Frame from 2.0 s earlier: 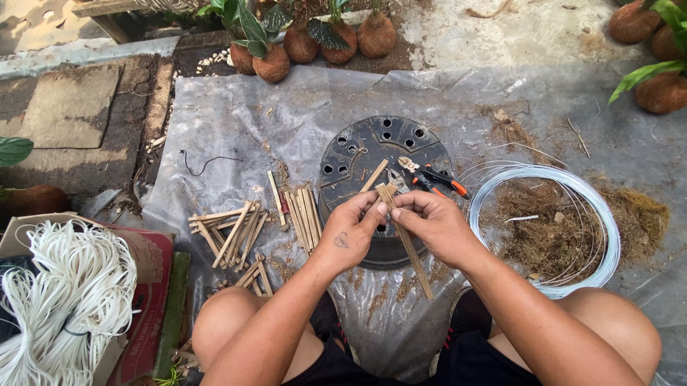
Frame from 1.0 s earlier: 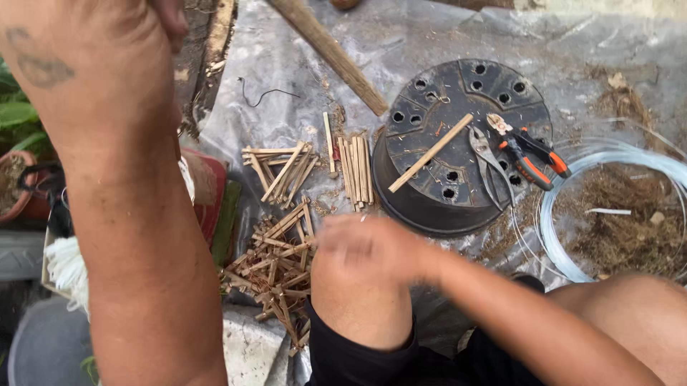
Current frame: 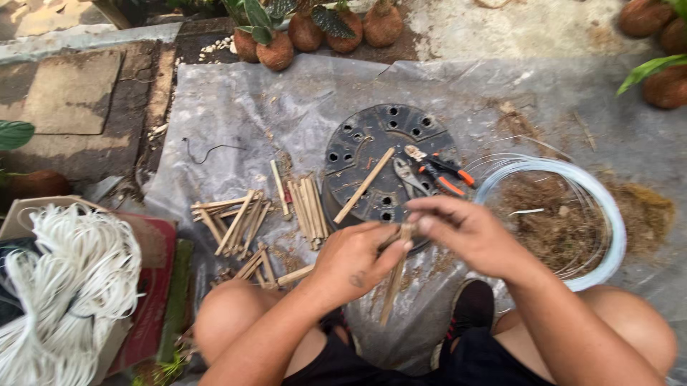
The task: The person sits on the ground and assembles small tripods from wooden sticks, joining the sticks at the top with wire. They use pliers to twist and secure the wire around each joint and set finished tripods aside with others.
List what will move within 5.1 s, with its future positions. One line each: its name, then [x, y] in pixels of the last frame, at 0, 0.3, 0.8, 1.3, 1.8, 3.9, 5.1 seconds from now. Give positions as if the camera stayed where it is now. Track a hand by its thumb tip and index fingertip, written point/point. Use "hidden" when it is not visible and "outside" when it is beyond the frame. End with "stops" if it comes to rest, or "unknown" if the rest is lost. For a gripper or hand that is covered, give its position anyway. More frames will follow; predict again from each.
crossed pair of wooden sticks: [398, 268] [414, 314] [418, 289] [340, 123] [361, 168] hidden [417, 255]
thin strand of metal wire: hidden hidden hidden hidden hidden [467, 293] [431, 223]
left hand: [408, 247]/[407, 236] [506, 314]/[481, 307] [525, 317]/[539, 298] [289, 115]/[317, 102] [317, 137]/[329, 147] unknown
right hand: [431, 222]/[417, 207] [418, 205]/[404, 192] [396, 224]/[370, 200] [382, 249]/[374, 254] [419, 245]/[412, 217] [466, 301]/[462, 293] [444, 224]/[440, 237]

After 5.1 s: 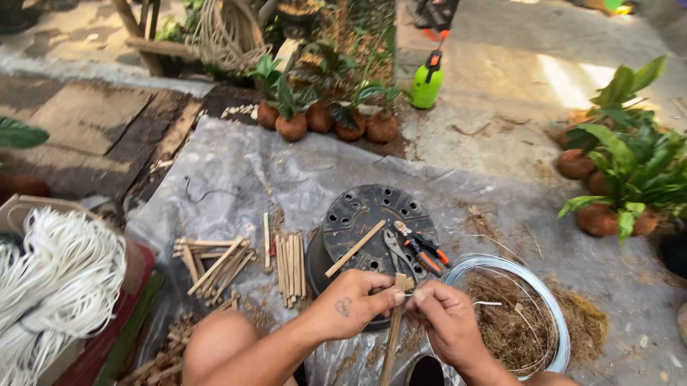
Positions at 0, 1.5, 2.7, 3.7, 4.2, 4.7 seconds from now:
crossed pair of wooden sticks: [396, 320] [380, 336] [379, 354] [374, 351] [370, 351] [363, 375]
thin strand of metal wire: [409, 294] [395, 303] [389, 301] [386, 309] [385, 315] [377, 322]
left hand: [398, 296]/[387, 309] [389, 301]/[385, 314] [393, 317]/[386, 323] [382, 310]/[372, 322] [377, 308]/[371, 319] [377, 339]/[366, 351]
right hand: [421, 296]/[415, 309] [403, 308]/[400, 326] [396, 308]/[389, 295] [388, 312]/[389, 319] [400, 319]/[398, 327] [379, 321]/[378, 322]

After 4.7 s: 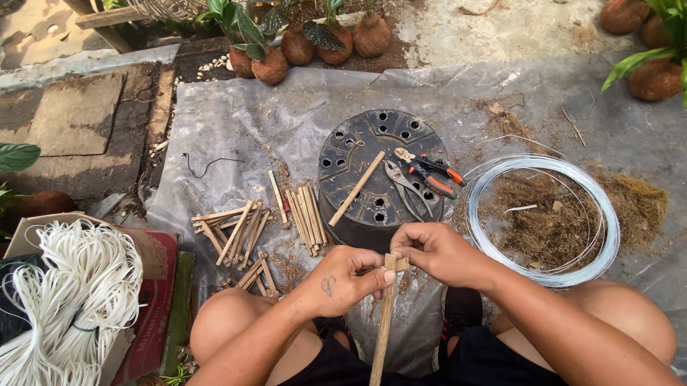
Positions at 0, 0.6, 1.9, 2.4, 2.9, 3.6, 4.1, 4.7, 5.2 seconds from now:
crossed pair of wooden sticks: [385, 311] [374, 312] [382, 322] [385, 346] [363, 328] [366, 313] [372, 337] [385, 348] [383, 322]
thin strand of metal wire: [395, 256] [391, 261] [403, 281] [397, 286] [387, 271] [392, 282] [393, 299] [390, 290] [393, 271]
left hand: [394, 276]/[386, 288] [393, 273]/[389, 265] [391, 271]/[388, 288] [405, 313]/[391, 322] [391, 281]/[380, 285] [384, 275]/[377, 288] [381, 297]/[377, 313] [399, 314]/[389, 329] [395, 279]/[397, 282]
right hand: [397, 255]/[397, 256] [398, 267]/[407, 264] [420, 287]/[409, 283] [400, 282]/[398, 280] [405, 284]/[402, 277] [417, 296]/[411, 296] [403, 300]/[397, 302] [392, 283]/[389, 278] [416, 284]/[399, 271]

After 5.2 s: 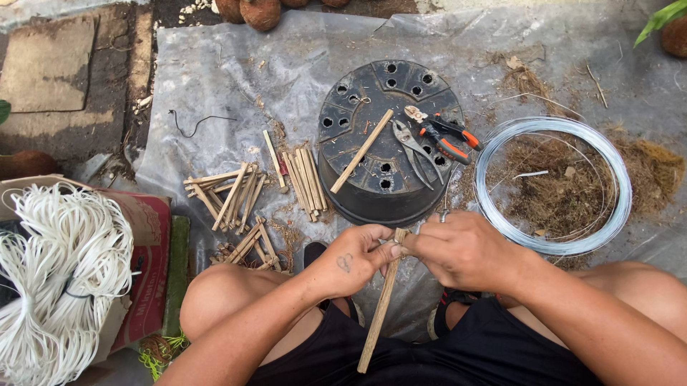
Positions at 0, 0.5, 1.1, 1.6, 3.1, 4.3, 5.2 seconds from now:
crossed pair of wooden sticks: [385, 292] [384, 286] [378, 272] [379, 273] [362, 202] [372, 214] [369, 214]
thin strand of metal wire: [398, 241] [403, 240] [403, 226] [404, 220] [356, 150] [375, 160] [373, 162]
orange and black wire cutters: [440, 132] [440, 132] [440, 132] [440, 132] [444, 152] [400, 188] [400, 183]
left hand: [399, 249]/[401, 251] [399, 241]/[400, 243] [393, 229]/[395, 226] [392, 227]/[395, 227] [354, 151]/[358, 168] [371, 161]/[370, 166] [368, 164]/[369, 167]
right hand: [422, 255]/[405, 242] [421, 249]/[412, 241] [426, 232]/[412, 223] [428, 225]/[417, 217] [436, 158]/[431, 163] [407, 220]/[394, 194] [404, 216]/[402, 208]

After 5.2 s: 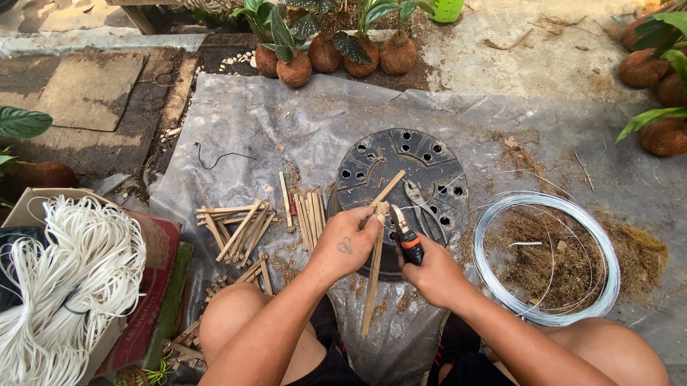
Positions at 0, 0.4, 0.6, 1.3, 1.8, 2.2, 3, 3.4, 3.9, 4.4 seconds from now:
crossed pair of wooden sticks: [376, 263] [377, 264] [377, 271] [376, 223] [388, 224] [388, 224] [387, 224] [370, 259] [365, 262] [371, 212]
thin strand of metal wire: [384, 214] [385, 216] [386, 222] [390, 219] [393, 226] [393, 229] [390, 230] [387, 228] [373, 212] [374, 210]
orange and black wire cutters: [407, 237] [436, 205] [442, 184] [452, 196] stops
gray metal pliers: [423, 208] [423, 208] [423, 208] [423, 208] [423, 208] [423, 208] [423, 208] [423, 208] [417, 201] [408, 210]
left hand: [380, 215]/[379, 218] [382, 217]/[381, 222] [382, 227]/[381, 228] [378, 230]/[371, 213] [382, 236]/[379, 213] [378, 242]/[380, 213] [383, 234]/[374, 217] [382, 231]/[376, 232] [372, 220]/[368, 214] [370, 218]/[366, 201]
right hand: [406, 269]/[405, 261] [429, 228]/[430, 210] [436, 200]/[455, 174] [402, 226]/[396, 236] [400, 232]/[396, 235] [399, 233]/[399, 234] [394, 233]/[394, 228] [393, 235]/[393, 229] [416, 221]/[426, 201] [419, 224]/[416, 209]

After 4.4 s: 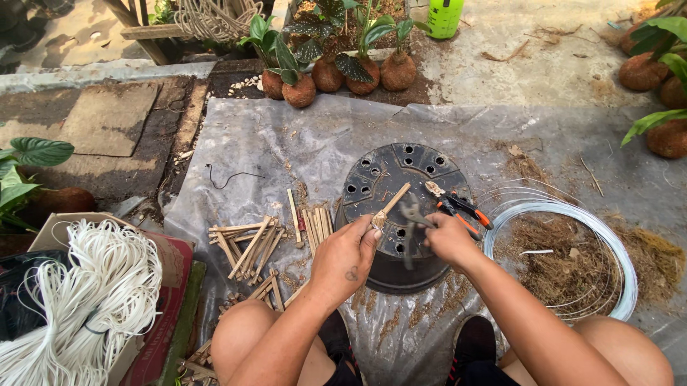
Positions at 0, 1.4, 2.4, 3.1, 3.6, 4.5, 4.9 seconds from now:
crossed pair of wooden sticks: [377, 225] [383, 218] [386, 224] [382, 226] [382, 240] [380, 228] [384, 232]
thin strand of metal wire: [380, 223] [385, 220] [389, 227] [384, 230] [381, 244] [382, 232] [386, 236]
gray metal pliers: [414, 222] [411, 273] [416, 279] [407, 270] [405, 269] [412, 284] [411, 280]
left hand: [376, 231]/[371, 215] [378, 230]/[377, 205] [381, 234]/[381, 209] [378, 240]/[377, 213] [376, 253]/[375, 230] [377, 242]/[375, 219] [379, 244]/[380, 220]
right hand: [426, 235]/[422, 221] [434, 306]/[391, 271] [432, 309]/[392, 286] [409, 283]/[392, 289] [416, 295]/[404, 279] [424, 294]/[392, 286] [420, 289]/[389, 286]

